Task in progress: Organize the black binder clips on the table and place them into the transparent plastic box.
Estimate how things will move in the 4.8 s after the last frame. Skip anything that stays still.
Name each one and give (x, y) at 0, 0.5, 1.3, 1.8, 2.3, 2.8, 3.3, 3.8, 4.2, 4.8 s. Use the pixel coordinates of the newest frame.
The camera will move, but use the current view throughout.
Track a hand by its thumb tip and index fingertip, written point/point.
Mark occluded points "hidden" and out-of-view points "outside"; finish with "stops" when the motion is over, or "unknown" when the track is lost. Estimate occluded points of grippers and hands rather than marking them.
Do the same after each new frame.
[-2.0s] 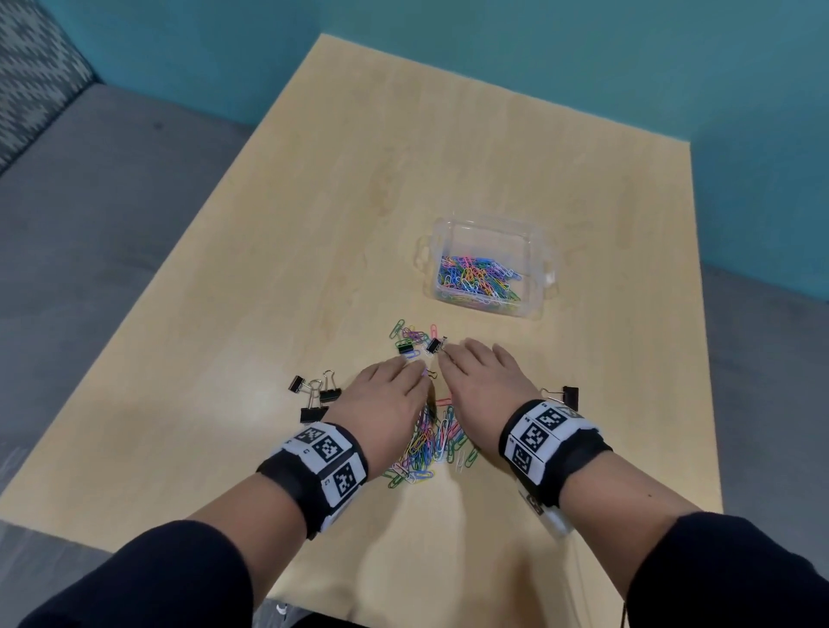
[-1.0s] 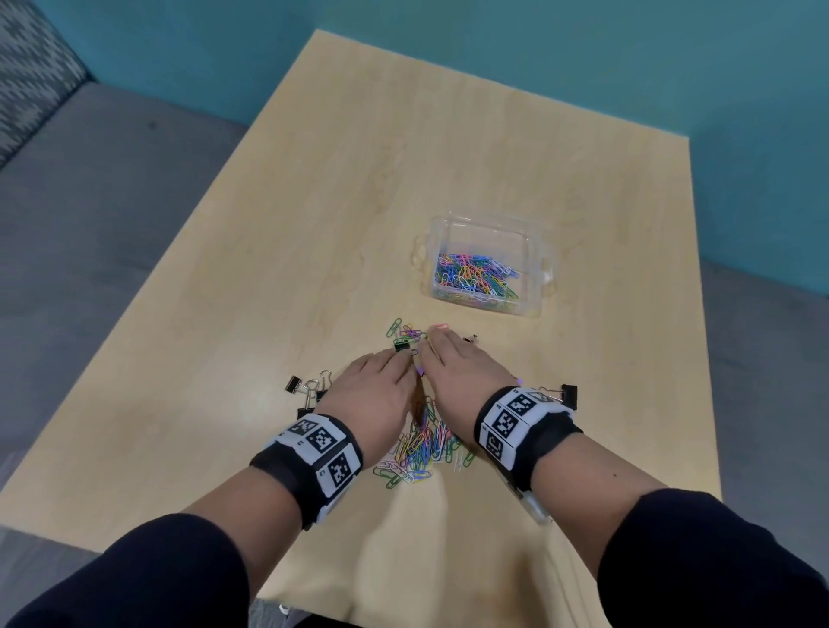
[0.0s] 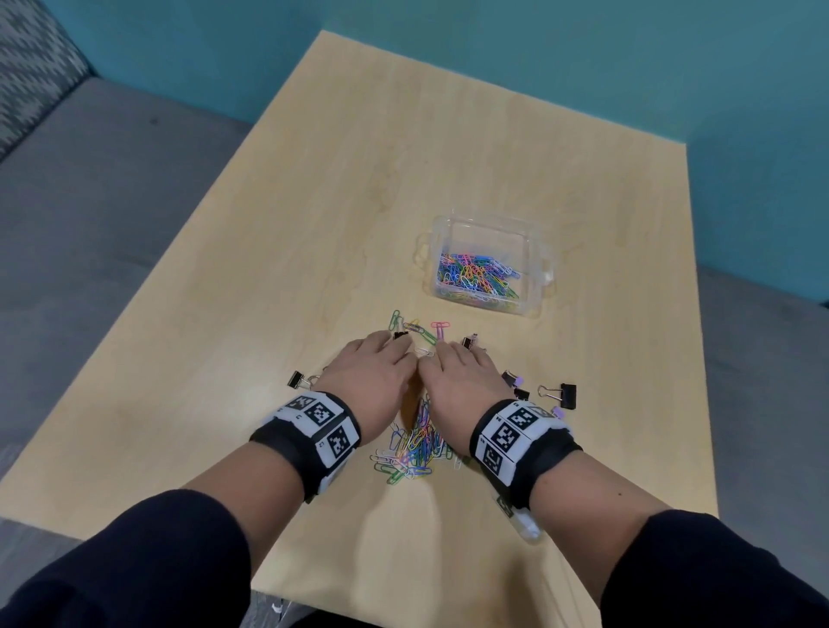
small black binder clip: (400, 335) (400, 336) (332, 335) stops
small purple binder clip: hidden hidden hidden hidden hidden hidden hidden (366, 399) (348, 389) (348, 389)
pile of colored paper clips: (417, 447) (417, 447) (401, 455) (394, 460) (428, 448) (423, 436) (419, 426) (421, 428) stops
left hand: (402, 384)/(405, 363) (390, 377)/(394, 360) (339, 393)/(339, 374) (370, 447)/(375, 426) (417, 411)/(416, 376) (381, 497)/(375, 438) (385, 435)/(403, 412) (345, 417)/(372, 398) (383, 475)/(378, 411) (395, 434)/(404, 430)
right hand: (440, 398)/(429, 363) (433, 375)/(412, 334) (389, 397)/(390, 346) (397, 424)/(412, 374) (439, 460)/(429, 410) (464, 477)/(468, 419) (449, 452)/(434, 407) (467, 473)/(442, 423) (449, 465)/(459, 407) (450, 435)/(436, 427)

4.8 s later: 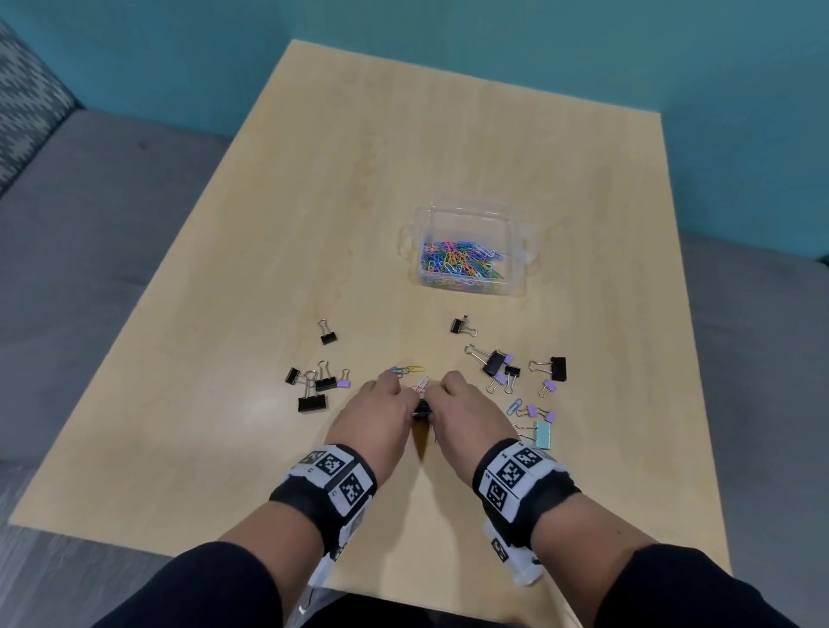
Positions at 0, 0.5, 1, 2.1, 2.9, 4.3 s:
left hand: (392, 419)/(400, 414) (399, 440)/(397, 430) (414, 359)/(401, 367) (406, 423)/(398, 396) (409, 400)/(402, 406) (388, 272)/(392, 272)
right hand: (445, 416)/(431, 409) (441, 404)/(443, 410) (467, 364)/(473, 365) (456, 420)/(450, 405) (452, 403)/(452, 410) (501, 310)/(485, 301)

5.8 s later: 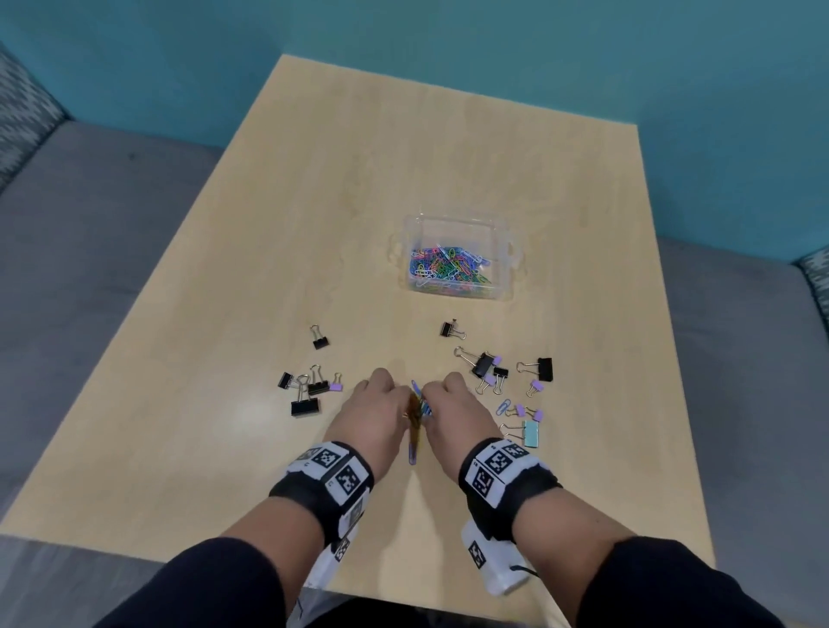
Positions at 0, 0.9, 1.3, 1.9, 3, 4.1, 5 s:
left hand: (400, 417)/(404, 410) (406, 400)/(395, 404) (425, 282)/(416, 286) (388, 382)/(411, 360) (380, 412)/(393, 411) (400, 371)/(394, 381) (384, 419)/(405, 379)
right hand: (435, 416)/(428, 409) (449, 407)/(443, 402) (474, 302)/(480, 293) (467, 395)/(446, 376) (436, 418)/(422, 411) (451, 380)/(453, 390) (456, 411)/(425, 370)

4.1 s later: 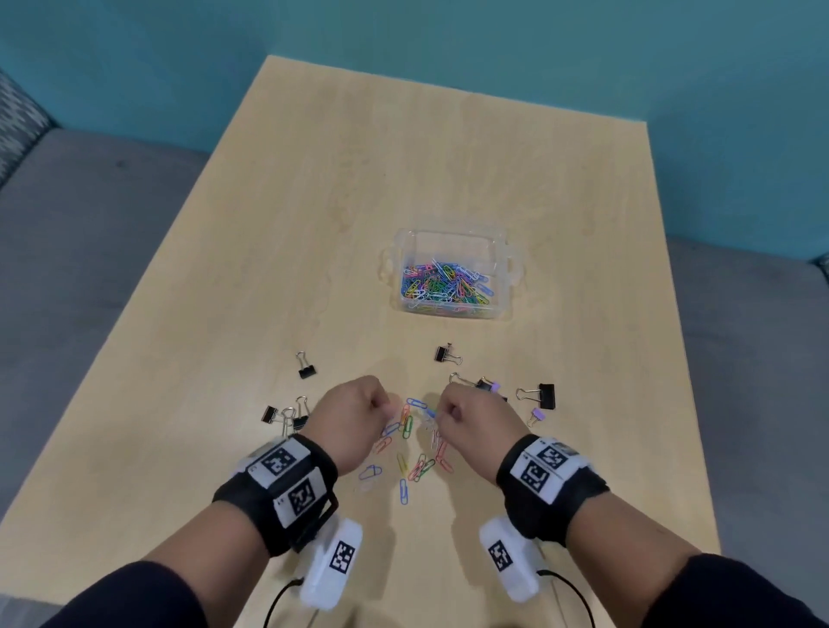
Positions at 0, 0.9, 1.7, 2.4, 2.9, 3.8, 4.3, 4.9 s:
left hand: (390, 405)/(383, 416) (374, 455)/(396, 411) (377, 450)/(386, 449) (383, 426)/(380, 434) (398, 359)/(389, 363) (360, 457)/(393, 435) (400, 471)/(395, 453) (379, 441)/(387, 444)
right hand: (445, 413)/(446, 425) (450, 446)/(418, 401) (436, 454)/(420, 442) (438, 438)/(426, 433) (468, 363)/(464, 368) (453, 471)/(430, 458) (420, 469)/(416, 455) (430, 444)/(416, 440)

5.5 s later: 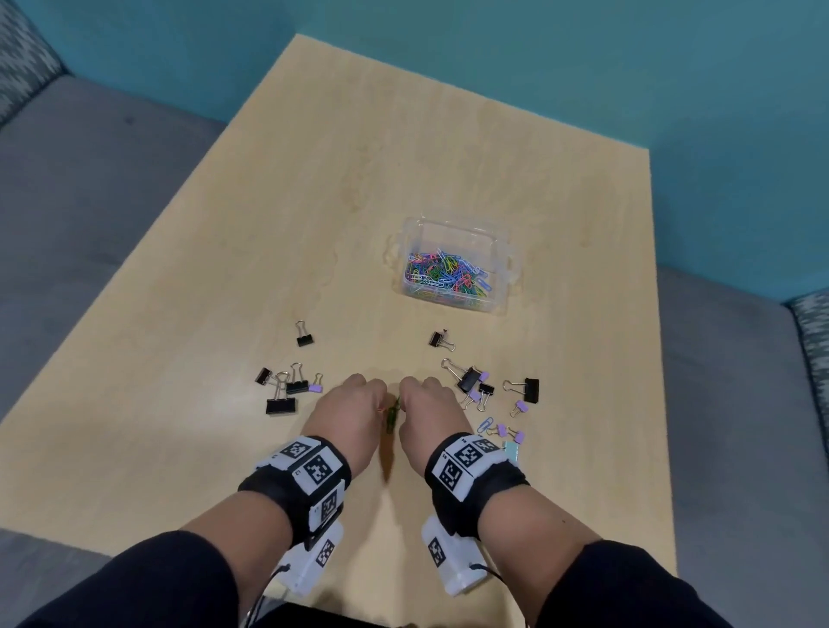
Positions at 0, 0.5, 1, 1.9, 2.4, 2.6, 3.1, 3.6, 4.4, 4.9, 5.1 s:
pile of colored paper clips: (392, 413) (389, 415) (390, 414) (391, 412) (403, 406) (393, 422) (391, 422) (390, 423) (401, 428) (413, 433) (413, 433)
left hand: (374, 403)/(377, 410) (368, 403)/(373, 413) (366, 408)/(370, 415) (382, 345)/(390, 326) (373, 451)/(392, 428) (354, 433)/(358, 412) (372, 424)/(381, 426) (376, 417)/(382, 420) (351, 433)/(365, 430) (353, 391)/(346, 388) (376, 379)/(373, 376)
right hand: (423, 417)/(407, 408) (420, 428)/(400, 403) (426, 441)/(396, 408) (525, 390)/(507, 374) (444, 494)/(426, 450) (444, 454)/(420, 419) (417, 430)/(399, 423) (415, 428)/(400, 424) (432, 432)/(420, 434) (467, 422)/(461, 410) (459, 400)/(447, 393)

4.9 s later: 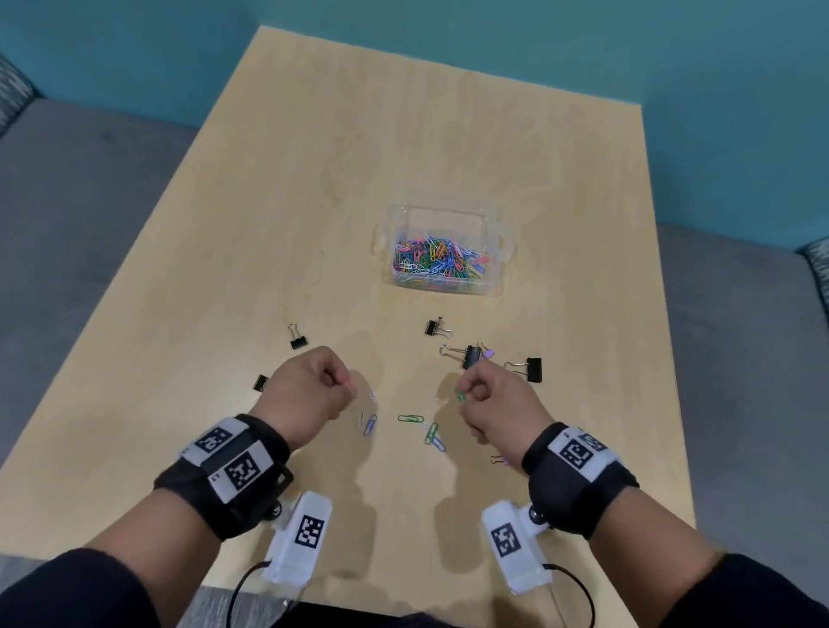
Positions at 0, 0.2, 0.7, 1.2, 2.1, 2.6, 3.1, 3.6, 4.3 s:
left hand: (349, 389)/(342, 388) (372, 375)/(368, 373) (357, 435)/(350, 437) (355, 435)/(352, 438) (365, 348)/(362, 340) (363, 409)/(362, 414) (358, 426)/(366, 424) (354, 394)/(364, 391) (364, 401)/(371, 400)
right hand: (469, 409)/(461, 398) (459, 388)/(446, 382) (447, 432)/(438, 428) (435, 435)/(418, 428) (456, 364)/(441, 357) (427, 411)/(419, 409) (432, 420)/(418, 418) (428, 418)/(409, 414) (426, 437)/(400, 416)

